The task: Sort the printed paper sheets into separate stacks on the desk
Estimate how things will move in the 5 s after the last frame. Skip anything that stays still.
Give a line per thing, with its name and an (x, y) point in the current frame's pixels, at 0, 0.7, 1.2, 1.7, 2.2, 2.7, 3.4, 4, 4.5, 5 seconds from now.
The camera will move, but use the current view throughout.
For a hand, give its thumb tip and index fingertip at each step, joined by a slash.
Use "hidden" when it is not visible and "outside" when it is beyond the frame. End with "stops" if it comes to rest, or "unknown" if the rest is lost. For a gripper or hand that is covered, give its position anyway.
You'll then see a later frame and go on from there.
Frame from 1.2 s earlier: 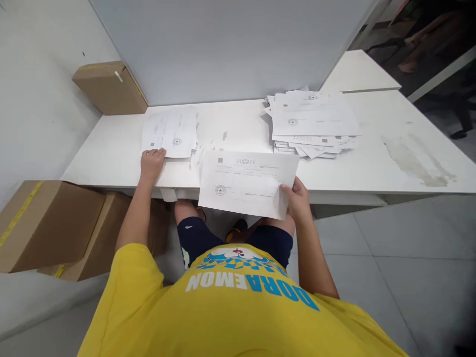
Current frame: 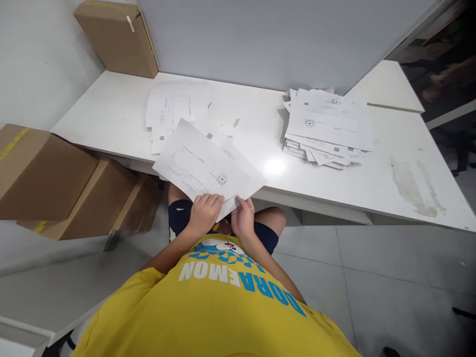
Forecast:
printed paper sheet: (234, 169) (224, 160) hidden hidden hidden hidden hidden hidden hidden hidden
printed paper sheets: (202, 169) (207, 175) (266, 165) (311, 163) (305, 166) (260, 209) (264, 192) (257, 187) (263, 184) (263, 184)
left hand: (221, 203)/(223, 199) (230, 213)/(230, 204) (204, 159)/(190, 136) (249, 164)/(250, 160) (249, 164)/(250, 156) (226, 194)/(225, 190) (213, 181)/(211, 169) (220, 164)/(222, 155) (228, 161)/(233, 145) (226, 159)/(233, 149)
right hand: (239, 197)/(241, 193) (238, 198)/(236, 198) (312, 189)/(306, 188) (345, 172)/(339, 174) (334, 180)/(332, 186) (297, 215)/(292, 214) (300, 195)/(298, 195) (291, 186)/(291, 187) (297, 186)/(296, 187) (298, 187)/(297, 188)

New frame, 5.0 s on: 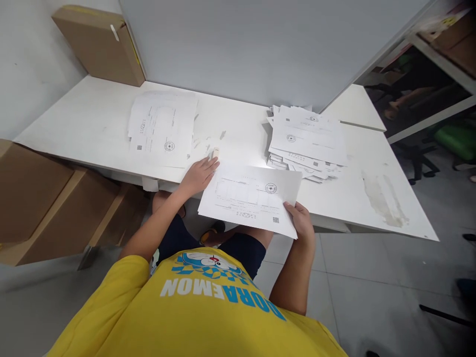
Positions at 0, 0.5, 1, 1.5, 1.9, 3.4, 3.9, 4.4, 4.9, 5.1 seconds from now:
printed paper sheets: (250, 197) (250, 199) (320, 152) (310, 129) (307, 133) (298, 135) (300, 136) (303, 133) (305, 132) (307, 129)
left hand: (213, 173)/(220, 163) (211, 169)/(219, 160) (241, 163)/(250, 153) (277, 143)/(273, 124) (269, 130)/(274, 117) unknown
right hand: (283, 201)/(281, 202) (290, 209)/(286, 208) (343, 175)/(341, 174) unknown

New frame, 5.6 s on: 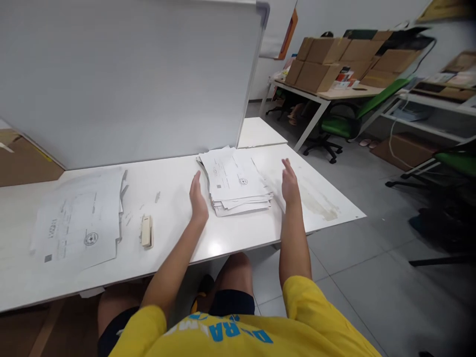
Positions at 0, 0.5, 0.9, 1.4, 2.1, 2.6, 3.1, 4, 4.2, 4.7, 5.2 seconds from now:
printed paper sheets: (78, 220) (78, 220) (78, 220) (84, 222) (60, 254) (159, 271) (221, 264) (188, 219) (193, 217) (214, 264) (211, 264)
left hand: (197, 184)/(202, 176) (118, 245)/(104, 233) (135, 249)/(110, 230) (118, 233)/(106, 219) (77, 318)/(81, 289) (189, 339)/(206, 314) (176, 257)/(176, 234) (147, 229)/(156, 208) (149, 227)/(159, 218) (128, 232)/(134, 223) (150, 249)/(159, 232)
right hand: (279, 173)/(278, 162) (252, 212)/(264, 198) (225, 196)/(233, 183) (226, 195)/(233, 184) (175, 236)/(168, 233) (187, 280)/(188, 268) (241, 289)/(241, 274) (214, 232)/(215, 224) (213, 242)/(215, 234) (210, 297)/(213, 281) (202, 300)/(204, 290)

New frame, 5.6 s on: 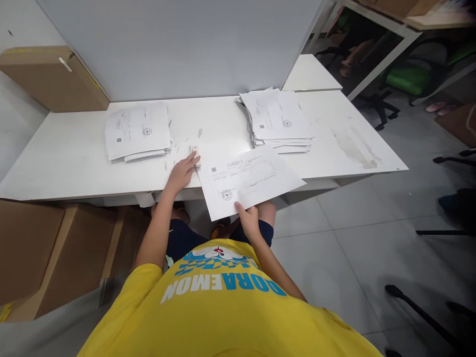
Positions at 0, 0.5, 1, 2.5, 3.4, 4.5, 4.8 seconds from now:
printed paper sheets: (247, 180) (246, 184) (245, 183) (274, 118) stops
left hand: (192, 168)/(201, 157) (195, 169)/(203, 159) (193, 170)/(203, 161) (186, 172)/(194, 165) (185, 183)/(179, 170) (155, 156)/(160, 147) (145, 157)/(150, 149)
right hand: (235, 202)/(234, 199) (235, 205)/(234, 201) (236, 203)/(235, 199) (289, 111)/(297, 112) (229, 180)/(232, 167) (230, 185)/(233, 172) (231, 185)/(232, 173)

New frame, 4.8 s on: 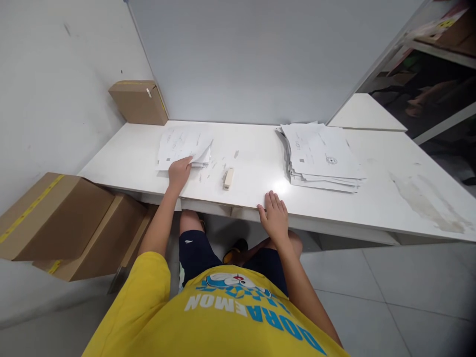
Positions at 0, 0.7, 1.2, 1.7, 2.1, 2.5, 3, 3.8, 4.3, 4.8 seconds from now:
printed paper sheets: (184, 148) (191, 196) (210, 184) (222, 195) (225, 200) (236, 197) (236, 207) (297, 194) (283, 206) (279, 208)
left hand: (189, 164)/(193, 158) (203, 226)/(213, 216) (196, 216)/(186, 197) (198, 206)/(196, 200) (201, 210)/(198, 210) (215, 211)/(214, 207) (218, 208)/(217, 209) (237, 199)/(239, 203) (227, 184)/(229, 176) (229, 185)/(235, 178)
right hand: (261, 206)/(264, 195) (214, 203)/(211, 199) (233, 208)/(230, 201) (244, 218)/(240, 212) (254, 220)/(250, 223) (268, 217)/(273, 230) (254, 228)/(250, 228) (292, 226)/(290, 223) (271, 231)/(279, 220) (262, 231)/(267, 223)

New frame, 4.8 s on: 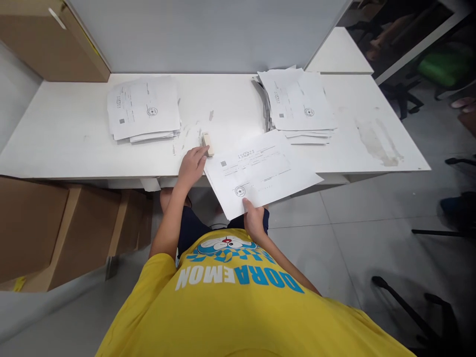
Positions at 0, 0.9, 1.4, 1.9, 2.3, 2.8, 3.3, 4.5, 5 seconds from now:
printed paper sheets: (260, 173) (266, 178) (268, 174) (262, 171) (263, 170) (262, 168) (263, 167) (304, 100) (295, 97)
left hand: (205, 157)/(210, 147) (211, 165)/(210, 146) (211, 161)/(208, 144) (207, 161)/(209, 143) (211, 159)/(211, 144) (207, 161)/(211, 147) (204, 159)/(209, 145) (206, 160)/(207, 146) (168, 131)/(166, 116)
right hand: (245, 198)/(248, 188) (243, 200)/(246, 192) (243, 195)/(245, 189) (241, 193)/(244, 187) (241, 193)/(245, 185) (241, 191)/(245, 184) (242, 191)/(245, 184) (329, 97)/(338, 92) (273, 130)/(267, 127)

